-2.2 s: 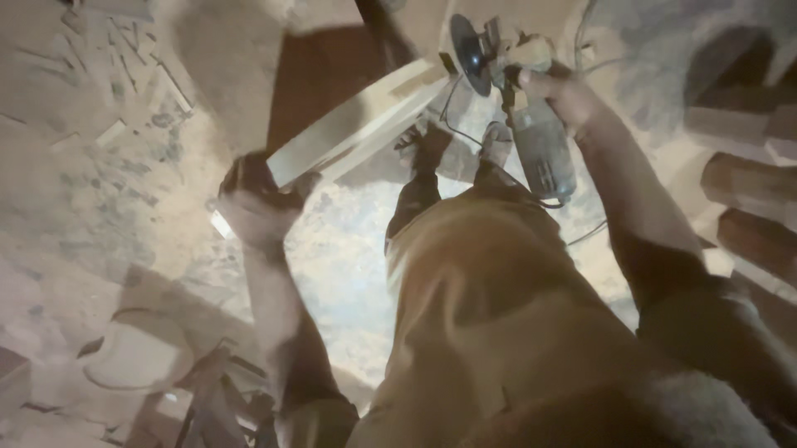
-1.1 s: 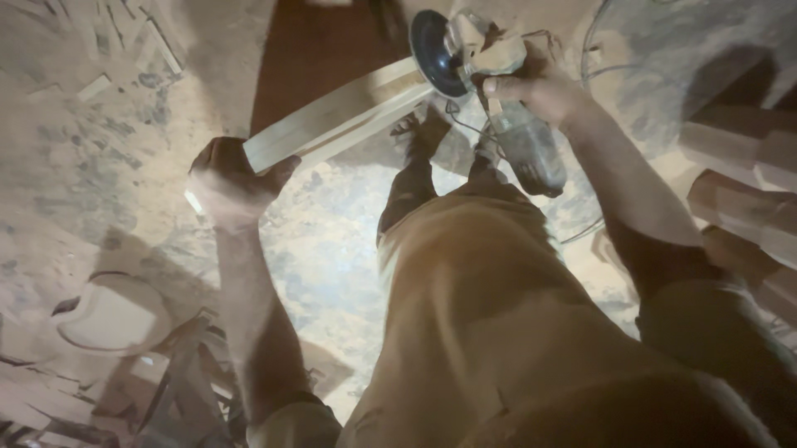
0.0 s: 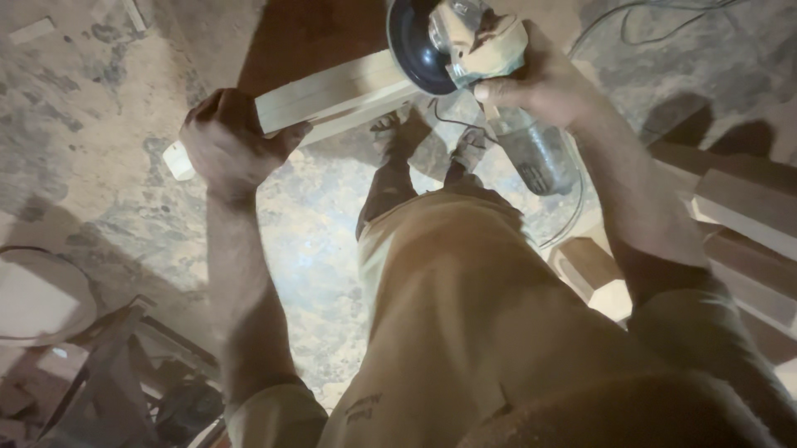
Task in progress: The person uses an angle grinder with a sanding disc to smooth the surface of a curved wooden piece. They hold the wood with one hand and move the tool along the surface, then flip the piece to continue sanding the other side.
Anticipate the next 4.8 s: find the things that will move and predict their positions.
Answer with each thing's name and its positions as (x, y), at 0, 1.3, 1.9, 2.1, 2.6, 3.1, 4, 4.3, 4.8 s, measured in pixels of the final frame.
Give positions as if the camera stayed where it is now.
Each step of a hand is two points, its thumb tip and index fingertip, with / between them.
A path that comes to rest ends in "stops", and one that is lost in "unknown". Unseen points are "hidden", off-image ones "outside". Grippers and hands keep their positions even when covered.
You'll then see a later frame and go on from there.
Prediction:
corded angle grinder with black sanding disc: (501, 82) (499, 75) (537, 80) (542, 88) (540, 89) (465, 72) (512, 75) (536, 78) (536, 98)
pale curved wooden piece: (314, 105) (306, 101) (313, 106) (312, 104) (306, 103) (284, 113) (299, 111) (302, 110) (307, 106)
left hand: (309, 109)/(253, 130) (328, 101)/(261, 86) (319, 113)/(267, 109) (318, 111)/(268, 103) (311, 114)/(251, 110) (303, 120)/(253, 85) (307, 123)/(258, 116) (306, 125)/(253, 125) (298, 122)/(241, 115)
right hand: (483, 92)/(496, 26) (477, 95)/(471, 26) (512, 84)/(522, 10) (520, 83)/(533, 24) (528, 84)/(526, 35) (454, 114)/(444, 18) (501, 109)/(479, 25) (519, 106)/(512, 14) (531, 97)/(530, 57)

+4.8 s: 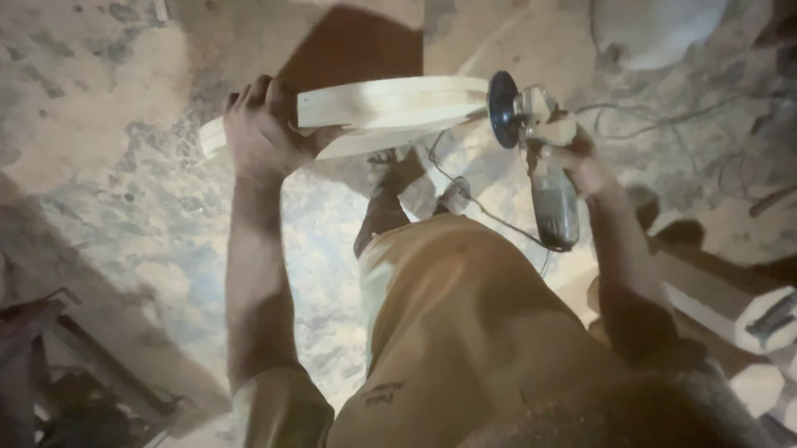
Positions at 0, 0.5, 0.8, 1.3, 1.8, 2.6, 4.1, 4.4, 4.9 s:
corded angle grinder with black sanding disc: (544, 154) (513, 101) (453, 94) (517, 102) (543, 122) (536, 144) (538, 148) (481, 121) (553, 130)
pale curved wooden piece: (351, 115) (327, 115) (322, 119) (335, 117) (341, 116) (340, 116) (345, 112) (330, 116) (351, 115)
left hand: (342, 126)/(284, 110) (330, 122)/(272, 111) (324, 127)/(272, 110) (326, 129)/(272, 121) (321, 132)/(262, 120) (316, 125)/(257, 121) (320, 130)/(254, 121) stops
right hand: (542, 151)/(542, 120) (500, 138)/(487, 64) (445, 138)/(420, 37) (501, 147)/(484, 60) (538, 159)/(519, 60) (519, 153)/(517, 101) (515, 155)/(499, 111) (458, 156)/(472, 62) (521, 142)/(532, 65)

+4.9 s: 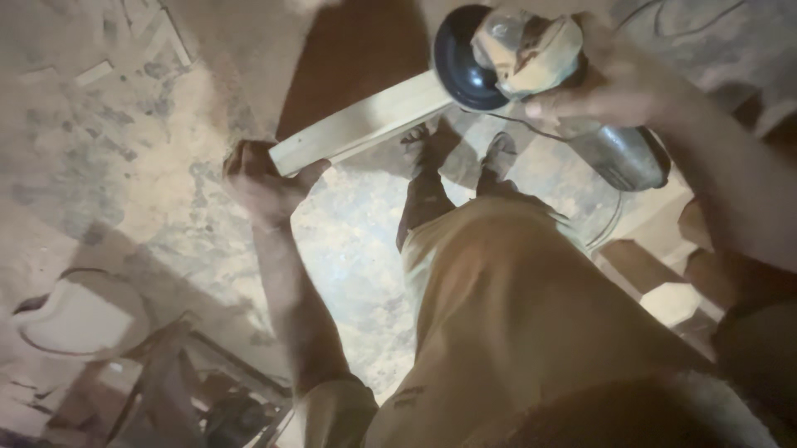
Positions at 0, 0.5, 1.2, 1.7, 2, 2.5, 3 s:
corded angle grinder with black sanding disc: (560, 90) (569, 122) (522, 98) (558, 95) (559, 96) (543, 117) (536, 110)
pale curved wooden piece: (356, 127) (380, 116) (359, 123) (367, 117) (370, 111) stops
left hand: (331, 158)/(276, 160) (309, 156)/(271, 126) (348, 134)/(297, 143) (348, 136)/(292, 149) (340, 136)/(292, 147) stops
right hand: (526, 114)/(523, 24) (564, 103)/(564, 65) (503, 113)/(497, 41) (537, 100)/(547, 34) (541, 93)/(541, 50) (540, 88)/(528, 75) (529, 90)/(524, 70)

